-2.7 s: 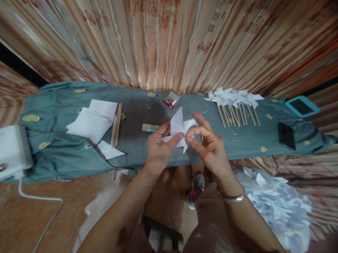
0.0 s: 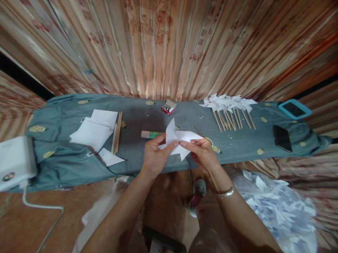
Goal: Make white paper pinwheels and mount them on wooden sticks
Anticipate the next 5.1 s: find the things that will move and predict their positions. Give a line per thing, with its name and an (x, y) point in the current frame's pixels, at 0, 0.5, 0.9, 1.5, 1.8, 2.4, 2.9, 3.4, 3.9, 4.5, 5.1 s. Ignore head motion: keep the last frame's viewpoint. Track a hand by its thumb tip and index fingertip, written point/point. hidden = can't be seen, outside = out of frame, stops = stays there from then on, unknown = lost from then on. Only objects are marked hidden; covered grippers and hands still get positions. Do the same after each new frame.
white paper pinwheel: (177, 140) (177, 140) (177, 141) (177, 141) (176, 141) (176, 141) (175, 143) (177, 145) (185, 148) (190, 152) (191, 150)
wooden stick: (119, 133) (119, 133) (119, 133) (119, 133) (119, 133) (119, 133) (119, 133) (119, 133) (119, 133) (119, 133) (127, 128)
left hand: (182, 141)/(178, 138) (181, 142)/(178, 139) (180, 142)/(178, 139) (180, 141)/(178, 138) (180, 142)/(178, 138) (179, 143)/(176, 138) (177, 143)/(175, 138) (168, 142)/(167, 139) (149, 138)/(147, 134) (122, 134)/(121, 127) (123, 132)/(120, 125)
right hand: (180, 143)/(180, 140) (181, 143)/(182, 139) (180, 143)/(181, 141) (179, 143)/(181, 145) (178, 144)/(180, 145) (178, 144)/(180, 147) (175, 146)/(175, 146) (177, 146)/(177, 145) (185, 148)/(186, 150) (193, 153)/(189, 151) (195, 151)/(189, 149)

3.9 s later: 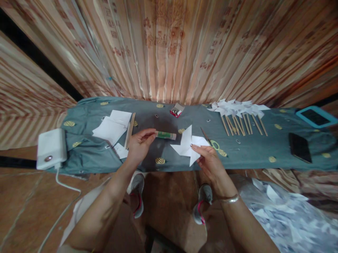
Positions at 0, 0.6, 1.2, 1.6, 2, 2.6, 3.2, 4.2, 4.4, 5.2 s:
white paper pinwheel: (190, 145) (194, 149) (195, 148) (193, 150) (194, 150) (197, 151) (200, 152) (197, 160) (195, 162) (190, 157)
wooden stick: (132, 130) (132, 130) (139, 126) (140, 128) (142, 131) (151, 126) (170, 139) (180, 178) (182, 179) (182, 174)
left hand: (158, 135)/(156, 132) (134, 132)/(133, 126) (135, 130)/(133, 124) (136, 131)/(133, 126) (138, 131)/(135, 126) (144, 127)/(142, 120) (159, 143)/(161, 139) (175, 179)/(171, 173) (178, 182)/(174, 176) (184, 176)/(181, 174)
right hand: (190, 146)/(190, 148) (197, 150)/(194, 148) (198, 149)/(193, 147) (196, 150)/(192, 150) (197, 151)/(193, 149) (200, 152)/(196, 150) (203, 154)/(200, 152) (200, 163)/(199, 160) (196, 165)/(198, 165) (192, 159)/(194, 161)

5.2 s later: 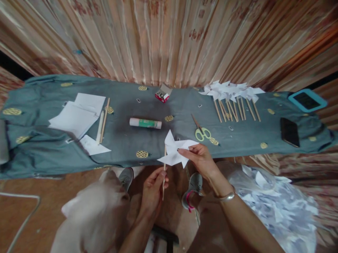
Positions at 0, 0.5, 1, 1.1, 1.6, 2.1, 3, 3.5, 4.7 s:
white paper pinwheel: (176, 150) (169, 158) (169, 155) (169, 153) (169, 151) (169, 152) (169, 151) stops
right hand: (178, 151)/(181, 154) (176, 159)/(172, 157) (175, 155)/(171, 152) (176, 154)/(172, 151) (177, 153)/(173, 150) (175, 153)/(172, 150) (175, 152)/(172, 150) (175, 152)/(172, 150) (170, 147)/(170, 149)

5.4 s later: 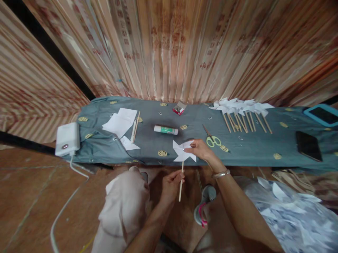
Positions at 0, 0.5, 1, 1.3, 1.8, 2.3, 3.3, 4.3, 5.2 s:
white paper pinwheel: (184, 151) (184, 151) (184, 151) (184, 150) (184, 150) (184, 150) hidden hidden (197, 140)
wooden stick: (182, 176) (182, 177) (179, 177) (182, 176) (183, 175) (185, 174) (185, 174) (184, 175) (189, 164)
left hand: (184, 173)/(184, 171) (185, 175)/(184, 172) (182, 174)/(182, 171) (186, 174)/(184, 170) (187, 173)/(186, 169) (189, 173)/(188, 168) (189, 173)/(188, 167) (188, 173)/(187, 168) (191, 165)/(196, 161)

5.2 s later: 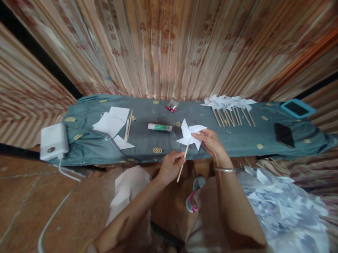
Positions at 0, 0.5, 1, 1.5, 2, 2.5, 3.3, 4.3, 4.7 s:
white paper pinwheel: (191, 135) (197, 127) (193, 124) (192, 125) (190, 124) (190, 124) (189, 123) (189, 120) (189, 119)
wooden stick: (184, 159) (187, 147) (185, 145) (183, 146) (182, 145) (182, 143) (182, 143) stops
left hand: (185, 159)/(190, 156) (188, 147)/(192, 145) (187, 146)/(189, 144) (185, 147)/(187, 146) (184, 146)/(187, 144) (182, 145)/(187, 142) (182, 145)/(187, 142) (183, 142)/(185, 139) (183, 142)/(184, 139)
right hand: (190, 135)/(192, 132) (197, 126)/(199, 126) (193, 124)/(193, 126) (193, 125)/(193, 127) (191, 123)/(191, 125) (192, 123)/(191, 124) (190, 123)/(190, 123) (192, 120)/(192, 121) (197, 120)/(197, 122)

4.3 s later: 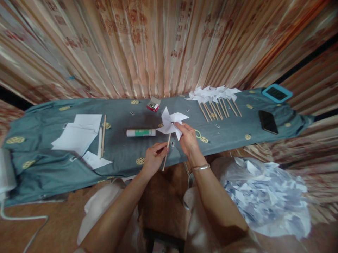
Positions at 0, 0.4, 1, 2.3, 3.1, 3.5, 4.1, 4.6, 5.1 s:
white paper pinwheel: (172, 123) (172, 122) (171, 121) (180, 125) (179, 124) (178, 122) (176, 120) (176, 120) (181, 124)
metal thumbtack: (172, 122) (172, 122) (171, 120) (181, 125) (179, 123) (178, 122) (176, 120) (176, 120) (181, 124)
right hand: (175, 123)/(177, 124) (181, 122)/(182, 124) (178, 125)/(180, 128) (192, 119)/(191, 122) (189, 123)/(189, 124) (187, 124)/(188, 125) (182, 127)/(183, 127) (196, 120)/(195, 127) (193, 121)/(193, 123)

